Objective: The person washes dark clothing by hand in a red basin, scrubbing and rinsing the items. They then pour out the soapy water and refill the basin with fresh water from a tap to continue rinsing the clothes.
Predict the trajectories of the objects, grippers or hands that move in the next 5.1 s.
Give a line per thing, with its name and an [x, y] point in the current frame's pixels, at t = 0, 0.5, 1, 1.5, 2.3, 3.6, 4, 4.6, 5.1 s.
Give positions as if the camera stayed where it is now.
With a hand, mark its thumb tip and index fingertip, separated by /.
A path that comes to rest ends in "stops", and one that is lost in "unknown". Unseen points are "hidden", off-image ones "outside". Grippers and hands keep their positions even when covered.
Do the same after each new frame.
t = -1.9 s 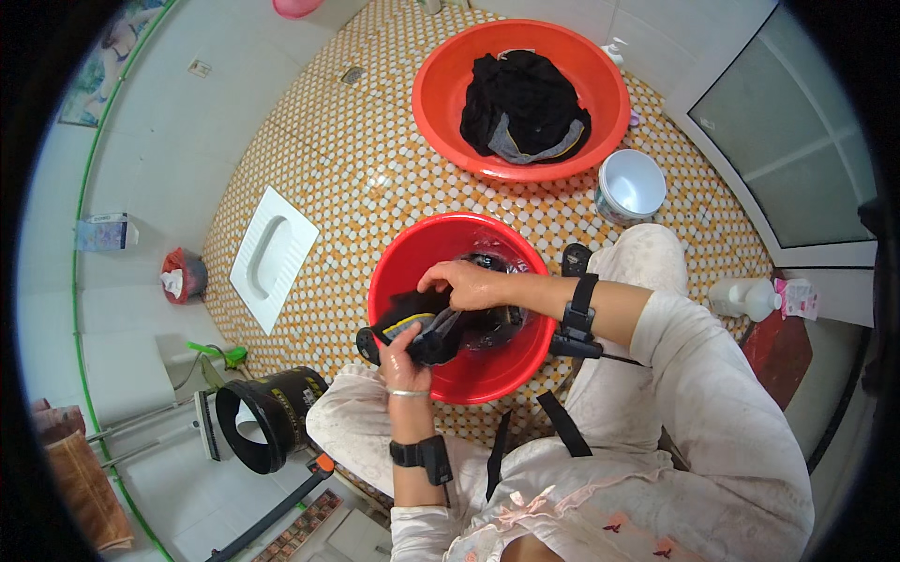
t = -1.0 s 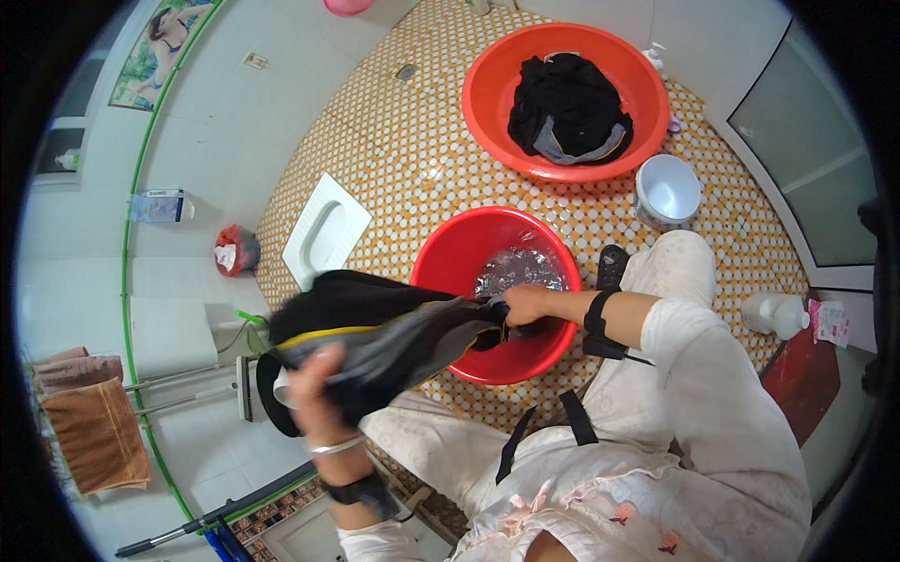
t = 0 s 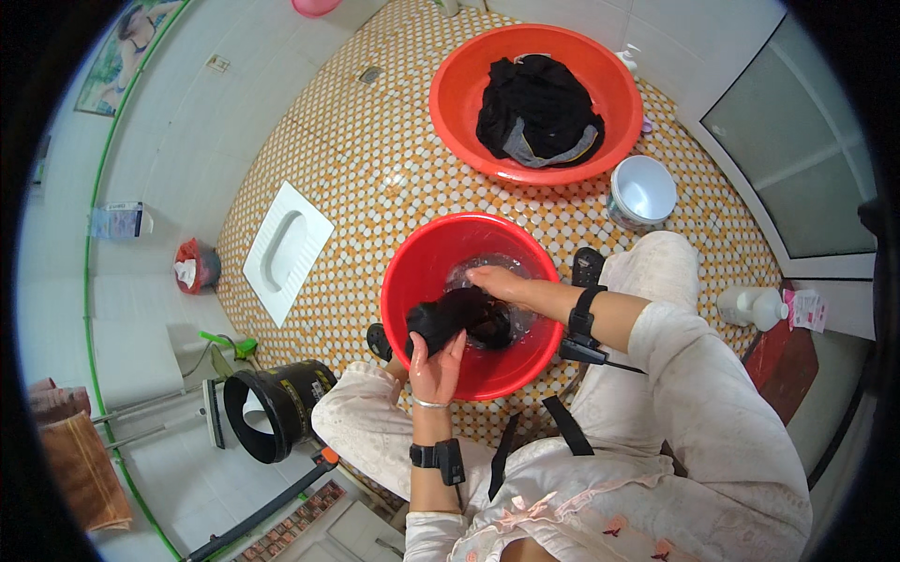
black garment with grey and yellow stripes: [453, 318] [454, 301] [469, 311] [473, 306] [476, 292] [479, 299] [495, 304] [471, 318] [483, 311]
left hand: [411, 334]/[432, 310] [416, 326]/[446, 321] [444, 326]/[463, 311] [447, 328]/[462, 316] [449, 288]/[460, 292] [438, 313]/[465, 305] [445, 308]/[461, 298] [438, 308]/[456, 294] [440, 326]/[459, 319]
right hand: [464, 271]/[460, 277] [456, 260]/[458, 271] [437, 366]/[445, 359] [437, 338]/[453, 338] [492, 280]/[489, 274] [453, 312]/[446, 307] [428, 341]/[443, 333] [438, 291]/[453, 292] [432, 366]/[428, 355]

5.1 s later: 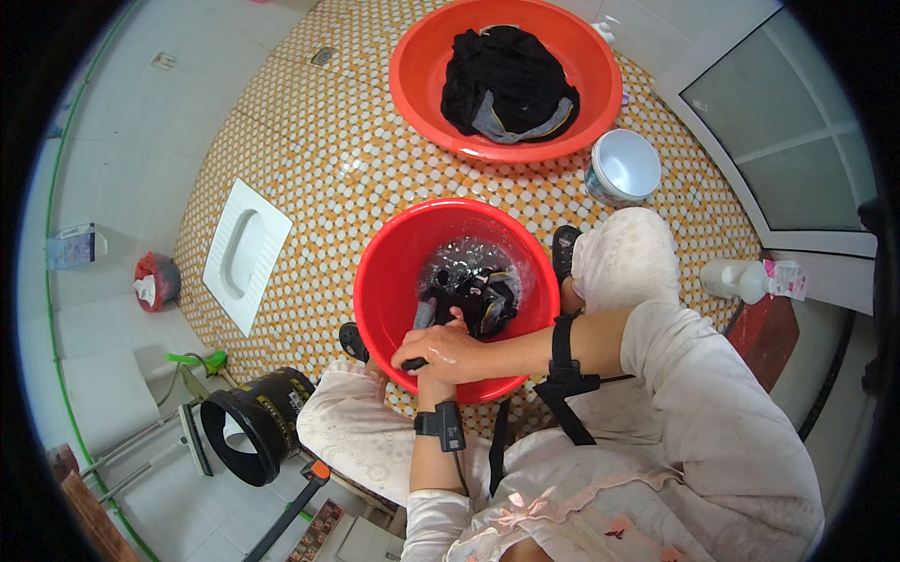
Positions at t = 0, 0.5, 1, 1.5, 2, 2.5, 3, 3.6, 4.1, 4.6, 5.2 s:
black garment with grey and yellow stripes: [467, 306] [464, 306] [486, 323] [472, 299] [466, 324] [460, 324] [468, 310] [459, 325] [459, 301] [475, 310] [440, 325]
left hand: [421, 326]/[441, 316] [423, 327]/[443, 311] [480, 321]/[481, 322] [415, 338]/[436, 330] [423, 319]/[444, 308] [428, 317]/[436, 310] [482, 327]/[489, 320] [435, 318]/[448, 304] [410, 316]/[434, 303] [425, 334]/[444, 323] [392, 322]/[414, 300]
right hand: [418, 372]/[412, 361] [414, 355]/[427, 348] [436, 315]/[457, 319] [443, 372]/[414, 349] [432, 309]/[437, 301] [431, 304]/[444, 306] [458, 313]/[451, 289] [438, 308]/[446, 306] [450, 342]/[446, 318] [449, 379]/[430, 378] [440, 284]/[453, 292]

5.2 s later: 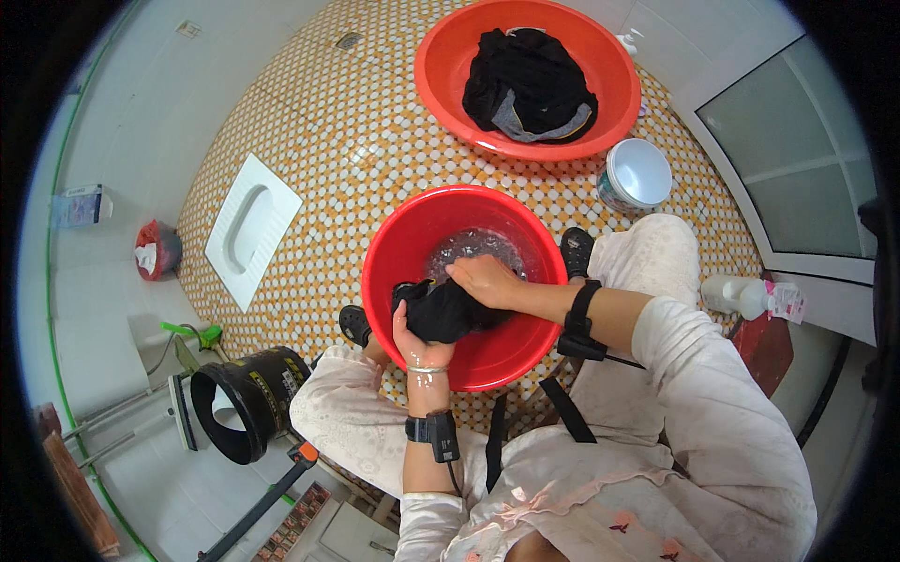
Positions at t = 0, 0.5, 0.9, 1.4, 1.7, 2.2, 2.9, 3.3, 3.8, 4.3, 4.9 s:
black garment with grey and yellow stripes: [447, 311] [474, 301] [444, 302] [454, 287] [454, 303] [430, 319] [463, 268] [459, 285] [452, 270] [460, 288] [470, 296]
left hand: [399, 302]/[424, 282] [430, 298]/[460, 279] [383, 320]/[424, 280] [480, 316]/[471, 296] [440, 298]/[446, 282] [348, 382]/[365, 325] [440, 259]/[444, 264] [434, 271]/[456, 273] [415, 282]/[431, 273] [435, 287]/[423, 283] [427, 268]/[447, 266]
right hand: [450, 269]/[462, 280] [449, 294]/[449, 252] [490, 332]/[431, 275] [450, 315]/[446, 293] [439, 267]/[437, 275] [478, 229]/[461, 257] [483, 262]/[481, 239] [484, 279]/[484, 268] [409, 303]/[409, 283] [469, 267]/[472, 246] [445, 262]/[444, 258]

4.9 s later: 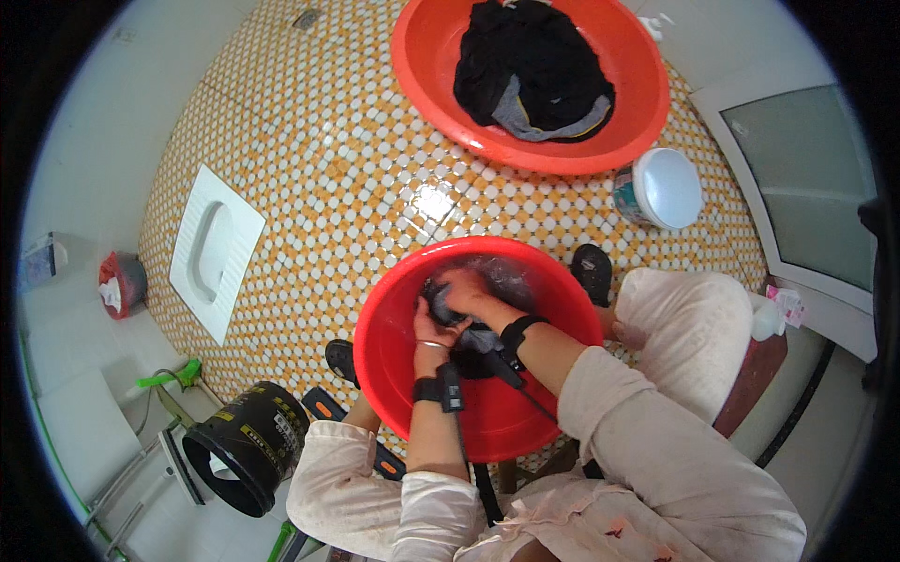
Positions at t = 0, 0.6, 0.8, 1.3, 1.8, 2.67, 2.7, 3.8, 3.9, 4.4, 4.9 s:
black garment with grey and yellow stripes: [471, 326] [462, 379] [466, 387] [483, 349] [484, 357] [476, 372] [476, 368] [485, 356] [468, 362] [471, 356] [488, 368]
left hand: [419, 295]/[441, 288] [427, 357]/[436, 350] [431, 376]/[444, 362] [435, 350]/[454, 339] [526, 382]/[516, 363] [437, 350]/[456, 337] [438, 347]/[454, 334] [437, 360]/[457, 351] [444, 361]/[454, 348] [418, 353]/[449, 335] [436, 355]/[468, 338]
right hand: [441, 291]/[439, 284] [434, 356]/[446, 339] [437, 383]/[454, 362] [436, 381]/[449, 372] [464, 369]/[484, 335] [453, 362]/[462, 354] [455, 348]/[464, 340] [446, 394]/[449, 371] [457, 348]/[465, 329] [494, 416]/[494, 398] [502, 418]/[469, 414]

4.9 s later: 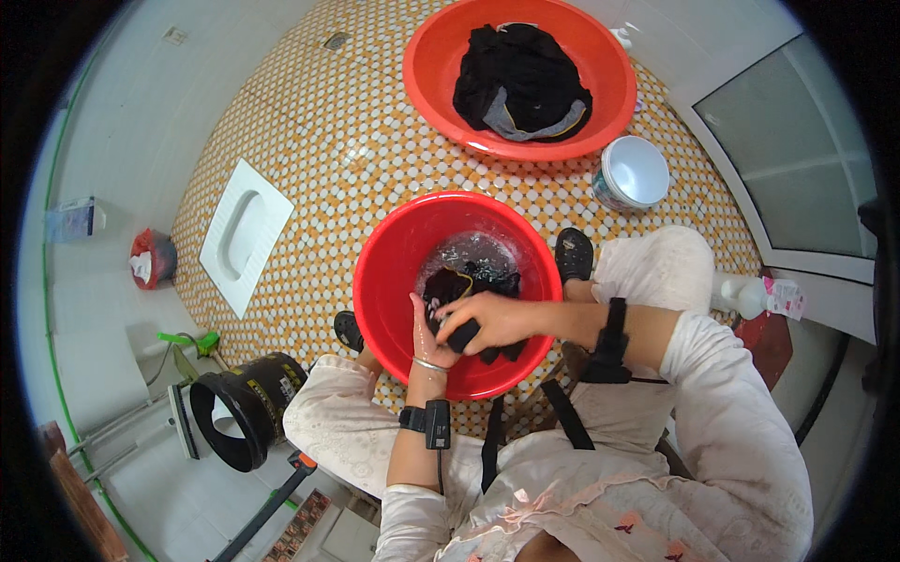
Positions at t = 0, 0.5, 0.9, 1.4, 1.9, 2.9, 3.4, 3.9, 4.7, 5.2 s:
black garment with grey and yellow stripes: [464, 306] [447, 308] [458, 314] [429, 311] [447, 273] [444, 274] [438, 285] [453, 280] [440, 287] [454, 322]
left hand: [422, 296]/[450, 286] [428, 302]/[440, 287] [424, 302]/[452, 284] [381, 322]/[414, 294] [425, 281]/[432, 280] [419, 263]/[442, 263] [429, 294]/[440, 287] [407, 309]/[405, 307] [414, 315]/[432, 316] [431, 360]/[444, 333]
right hand: [474, 350]/[444, 341] [443, 280]/[453, 281] [417, 297]/[419, 282] [448, 343]/[430, 306] [449, 289]/[451, 282] [444, 297]/[431, 282] [434, 279]/[443, 263] [471, 278]/[469, 263] [435, 287]/[426, 268] [462, 377]/[430, 353]

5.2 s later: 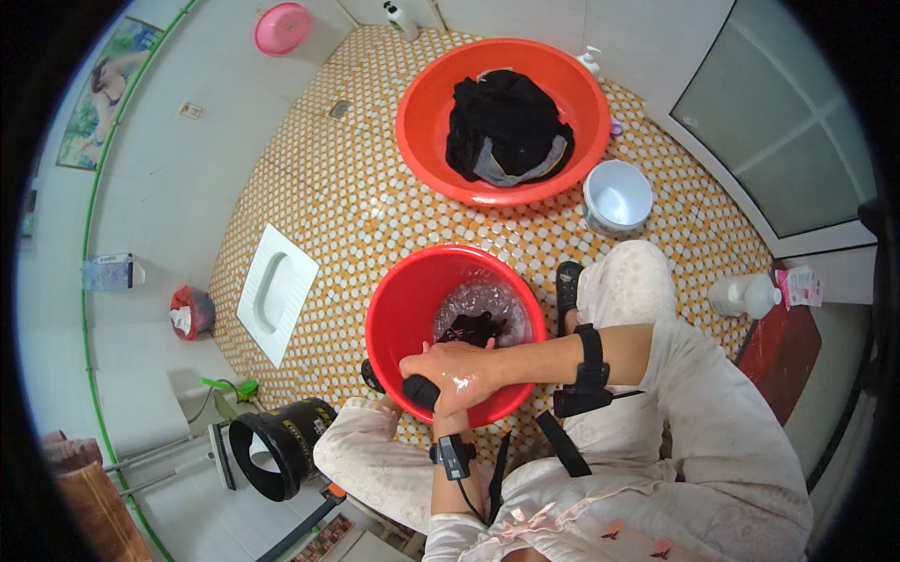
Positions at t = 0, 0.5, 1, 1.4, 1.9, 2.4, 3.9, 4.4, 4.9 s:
black garment with grey and yellow stripes: [447, 358] [426, 380] [433, 362] [444, 359] [455, 349] [455, 346] [404, 350] [420, 347] [461, 348]
left hand: [434, 393]/[447, 370] [431, 369]/[449, 355] [419, 393]/[420, 363] [480, 393]/[460, 373] [484, 395]/[435, 353] [429, 391]/[443, 347] [391, 382]/[353, 369] [438, 389]/[417, 366] [487, 372]/[488, 378]
right hand: [446, 402]/[419, 384] [448, 395]/[405, 366] [456, 283]/[445, 306] [445, 278]/[424, 307] [428, 306]/[427, 315] [440, 270]/[431, 299] [409, 293]/[396, 312] [386, 311]/[394, 332] [427, 342]/[441, 331]

